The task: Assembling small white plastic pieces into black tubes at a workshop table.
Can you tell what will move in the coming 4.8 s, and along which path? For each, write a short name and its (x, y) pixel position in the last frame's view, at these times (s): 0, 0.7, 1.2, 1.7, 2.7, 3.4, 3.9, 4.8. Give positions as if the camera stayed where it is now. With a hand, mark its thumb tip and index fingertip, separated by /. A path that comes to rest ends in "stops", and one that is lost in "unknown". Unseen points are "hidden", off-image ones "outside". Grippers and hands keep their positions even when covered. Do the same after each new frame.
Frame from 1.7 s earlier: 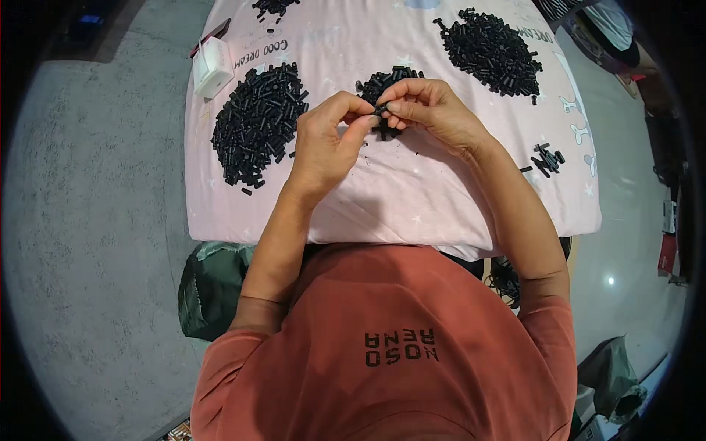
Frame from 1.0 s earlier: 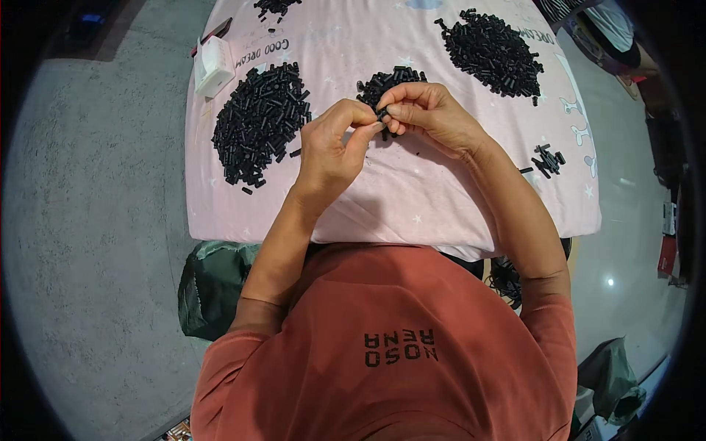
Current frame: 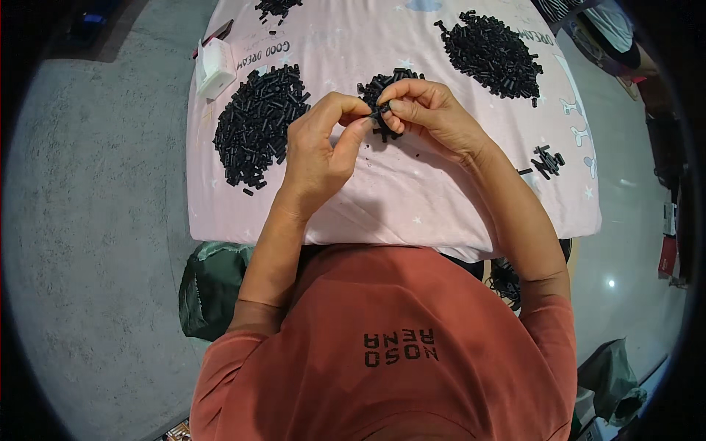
black plastic tube: (383, 108) (381, 115) (376, 116) (373, 118) (377, 128) (382, 130) hidden hidden
left hand: (363, 122)/(363, 115) (367, 128)/(371, 125) (362, 130)/(362, 124) (360, 131)/(361, 130) (376, 143)/(380, 113) (385, 139)/(385, 121) (282, 108)/(274, 93) (388, 142)/(386, 132)
right hand: (391, 104)/(378, 102) (386, 112)/(375, 111) (383, 113)/(373, 110) (380, 114)/(370, 113) (378, 117)/(369, 100) (382, 125)/(368, 100) (430, 62)/(421, 59) (424, 66)/(418, 65)

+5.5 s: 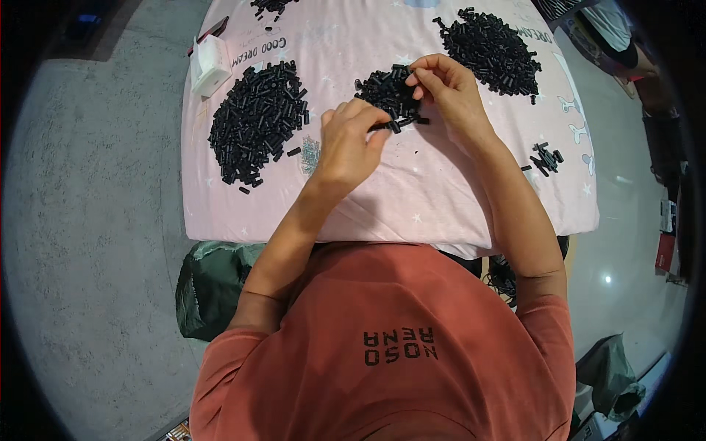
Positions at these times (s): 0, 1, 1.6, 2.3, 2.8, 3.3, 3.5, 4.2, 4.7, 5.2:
black plastic tube: (379, 126) (374, 119) (382, 115) (387, 101) (387, 102) (385, 103) (384, 105) (379, 110) stops
left hand: (384, 132)/(384, 121) (375, 128)/(370, 113) (372, 123)/(372, 115) (352, 119)/(355, 112) (352, 124)/(351, 120) (320, 136)/(322, 135) (323, 136)/(324, 136) (344, 127)/(343, 121) (364, 121)/(362, 115) unknown
right hand: (416, 71)/(408, 71) (384, 113)/(382, 112) (387, 109)/(385, 106) (392, 97)/(386, 94) (391, 99)/(385, 95) (390, 100)/(385, 98) (390, 102)/(383, 98) (386, 106)/(377, 104) (386, 105)/(377, 105) (383, 113)/(370, 105)

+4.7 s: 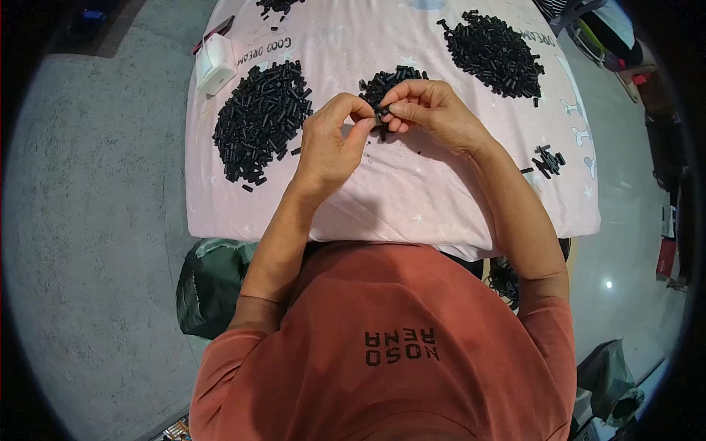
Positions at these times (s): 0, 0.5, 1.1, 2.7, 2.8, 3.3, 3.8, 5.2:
right hand: (390, 106)/(381, 105) (387, 114)/(374, 105) (385, 124)/(371, 104) (392, 103)/(382, 100) (393, 103)/(383, 100) (391, 105)/(381, 103) (389, 108)/(380, 107) (388, 113)/(378, 98)

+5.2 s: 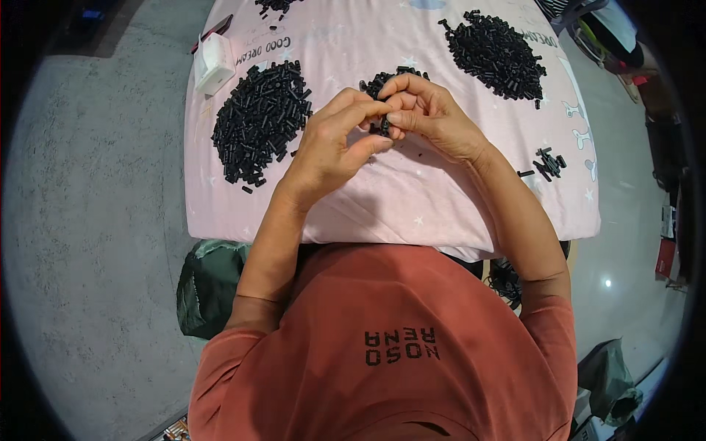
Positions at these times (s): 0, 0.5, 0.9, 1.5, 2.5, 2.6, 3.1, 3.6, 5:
black plastic tube: (384, 126) (380, 121) (372, 120) (368, 121) hidden hidden hidden hidden hidden
black plastic tube: hidden hidden hidden hidden hidden hidden hidden (402, 99) (388, 104)
left hand: (385, 143)/(390, 111) (381, 133)/(383, 109) (374, 128)/(373, 107) (369, 126)/(368, 109) (365, 132)/(371, 124) (364, 134)/(369, 126) (372, 125)/(374, 118) (401, 104)/(401, 95) (377, 110)/(377, 101)
right hand: (390, 115)/(379, 99) (387, 117)/(373, 105) (382, 138)/(367, 111) (378, 134)/(365, 111) (430, 65)/(420, 63) (429, 66)/(419, 64) (438, 61)/(426, 56) (442, 61)/(431, 53) (396, 100)/(390, 91)

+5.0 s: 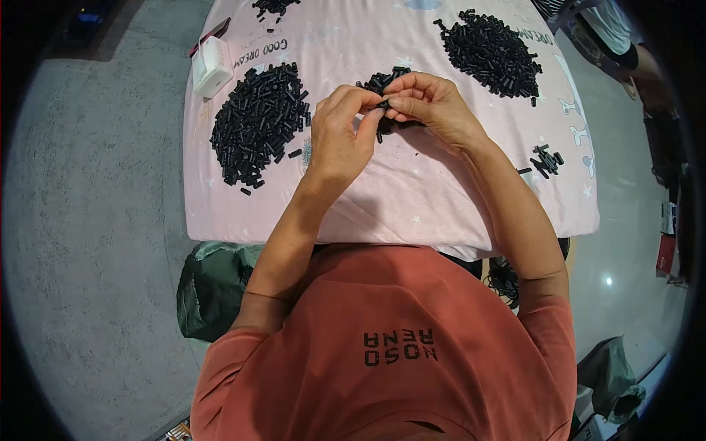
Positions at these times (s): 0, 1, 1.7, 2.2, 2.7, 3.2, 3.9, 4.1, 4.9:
black plastic tube: (384, 105) (389, 99) hidden hidden (388, 101) (379, 119) (370, 128) (372, 126) (376, 116)
tiny silvery spring: hidden hidden hidden hidden (339, 129) (351, 125) (366, 127) (346, 121) (366, 120)
left hand: (372, 110)/(373, 101) (326, 141)/(325, 140) (322, 141)/(326, 139) (333, 139)/(333, 139) (332, 131)/(335, 130) (344, 126)/(349, 122) (360, 127)/(366, 122) (343, 125)/(343, 116) (358, 124)/(357, 121)

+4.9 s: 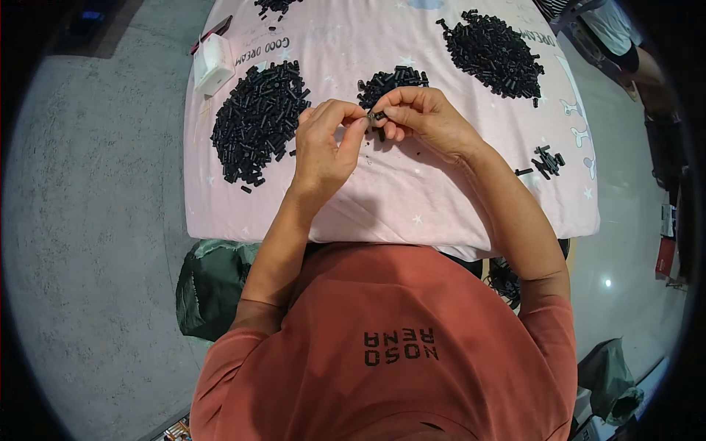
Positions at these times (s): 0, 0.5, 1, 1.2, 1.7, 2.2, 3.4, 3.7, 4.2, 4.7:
black plastic tube: (378, 115) (378, 119) (391, 99) (393, 98) (390, 101) (387, 106) (383, 113) (382, 116) (380, 126) (379, 128)
small black plastic insert: (365, 128) (365, 128) (365, 128) (365, 128) (361, 123) (379, 112) (380, 119) hidden hidden hidden
left hand: (361, 122)/(359, 119) (365, 126)/(365, 125) (354, 125)/(352, 121) (366, 136)/(361, 130) (357, 131)/(355, 126) (372, 118)/(369, 113) (369, 126)/(372, 118) (377, 129)/(372, 114) (378, 142)/(383, 113) (380, 144)/(381, 119)
right hand: (385, 110)/(375, 113) (383, 111)/(375, 112) (397, 93)/(387, 94) (398, 91)/(390, 92) (395, 94)/(386, 96) (394, 96)/(385, 100) (388, 105)/(378, 109) (387, 106)/(377, 109) (385, 116)/(378, 108) (384, 119)/(376, 117)

